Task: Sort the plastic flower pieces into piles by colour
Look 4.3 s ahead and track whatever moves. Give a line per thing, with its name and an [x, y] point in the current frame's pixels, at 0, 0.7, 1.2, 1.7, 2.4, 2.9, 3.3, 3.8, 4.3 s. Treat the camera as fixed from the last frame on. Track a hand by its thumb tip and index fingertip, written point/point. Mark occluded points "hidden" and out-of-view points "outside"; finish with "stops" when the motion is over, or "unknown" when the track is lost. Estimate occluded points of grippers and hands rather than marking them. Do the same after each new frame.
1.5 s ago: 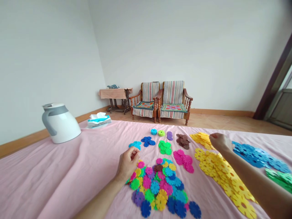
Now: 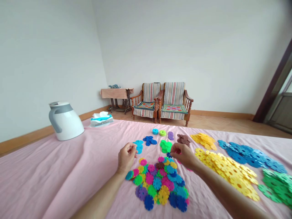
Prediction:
dark blue flower piece: [169, 155] [154, 143] [154, 143] [154, 143] hidden hidden hidden hidden hidden
dark blue flower piece: [181, 204] [181, 204] [181, 204] [182, 203] [152, 143] hidden hidden hidden hidden
dark blue flower piece: hidden hidden hidden hidden hidden [173, 174] [173, 174] [173, 173] [154, 145]
right hand: [172, 155]/[172, 156] [158, 141]/[159, 140] [184, 192]/[180, 188] [190, 207]/[182, 200] [152, 142]/[153, 140] [170, 159]/[168, 162] [176, 175]/[175, 172] [178, 175]/[177, 172] [155, 144]/[157, 145]

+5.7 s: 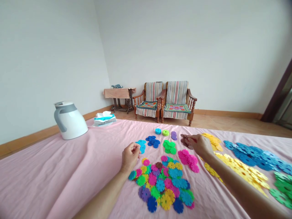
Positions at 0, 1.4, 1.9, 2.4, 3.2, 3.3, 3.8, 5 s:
brown flower piece: [159, 165] [178, 145] [190, 141] hidden hidden hidden hidden hidden
purple flower piece: [145, 194] [145, 194] [145, 194] [145, 194] [149, 192] [162, 161] [179, 136] [175, 137]

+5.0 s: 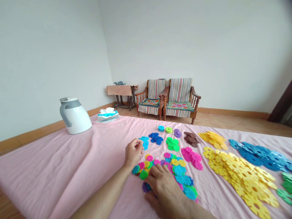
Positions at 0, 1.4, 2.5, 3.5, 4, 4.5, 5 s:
purple flower piece: [146, 187] [177, 133] [178, 134] hidden hidden hidden hidden
purple flower piece: [163, 162] [163, 162] [165, 164] [181, 129] [177, 132] hidden hidden
right hand: [144, 195]/[145, 188] [178, 129]/[181, 127] [171, 168]/[165, 164] [182, 128]/[185, 126] [180, 128]/[179, 131] [164, 173]/[159, 170] [160, 163]/[161, 170]

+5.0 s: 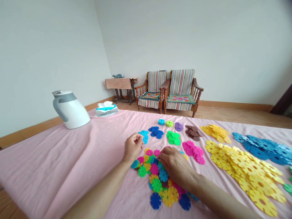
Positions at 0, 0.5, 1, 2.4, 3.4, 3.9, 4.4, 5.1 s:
purple flower piece: [157, 161] [183, 125] [178, 125] hidden hidden hidden hidden hidden
pink flower piece: [149, 153] [149, 153] [149, 153] [149, 153] [156, 150] [183, 146] hidden hidden
left hand: [144, 138]/[144, 139] [143, 137]/[144, 139] [144, 138]/[144, 139] [146, 140]/[147, 141] [157, 149]/[157, 154] [182, 144]/[185, 148] [177, 143]/[180, 144] [185, 175]/[185, 168]
right hand: [160, 158]/[161, 164] [184, 121]/[186, 121] [182, 128]/[181, 130] [171, 170]/[176, 173] [193, 176]/[191, 183] [203, 185]/[199, 192] [201, 186]/[199, 193] [199, 185]/[198, 192]

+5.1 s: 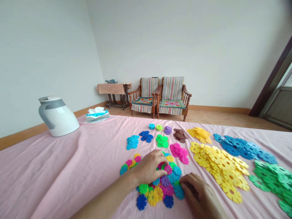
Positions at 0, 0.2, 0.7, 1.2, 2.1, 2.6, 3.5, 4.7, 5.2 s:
pink flower piece: [168, 170] [168, 169] [177, 145] hidden hidden hidden hidden hidden hidden
pink flower piece: hidden hidden hidden hidden [161, 153] [175, 145] hidden hidden hidden
light blue flower piece: hidden hidden hidden hidden hidden hidden hidden [132, 138] [126, 139]
left hand: [169, 176]/[170, 169] [168, 170]/[167, 167] [175, 145]/[177, 144] [165, 150]/[169, 151] [160, 154]/[161, 152] [172, 144]/[176, 143] [179, 175]/[183, 173] [139, 137]/[140, 138] [160, 156]/[162, 154]
right hand: [181, 183]/[180, 190] [181, 183]/[181, 190] [181, 182]/[181, 189] [182, 184]/[181, 190] [181, 184]/[181, 190] [181, 183]/[181, 190] [187, 175]/[184, 178] [184, 178]/[182, 180] [184, 179]/[182, 182]

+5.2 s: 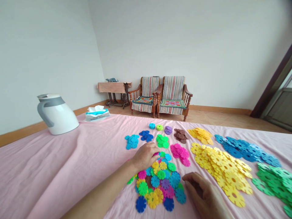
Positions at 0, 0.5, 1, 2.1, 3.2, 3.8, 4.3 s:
light blue flower piece: [156, 155] [140, 140] [129, 135] [133, 138] [133, 138] hidden hidden
dark blue flower piece: [141, 204] [141, 204] [141, 204] [141, 203] [156, 183] [146, 145] [147, 133]
left hand: [161, 157]/[163, 155] [145, 138]/[148, 139] [129, 134]/[132, 131] [137, 143]/[140, 144] [159, 194]/[161, 184] [144, 145]/[148, 143] [144, 134]/[147, 133]
right hand: [185, 181]/[183, 184] [184, 181]/[182, 184] [183, 181]/[183, 185] [137, 214]/[135, 212] [176, 165]/[174, 166] [179, 170]/[176, 171] [178, 170]/[175, 170]

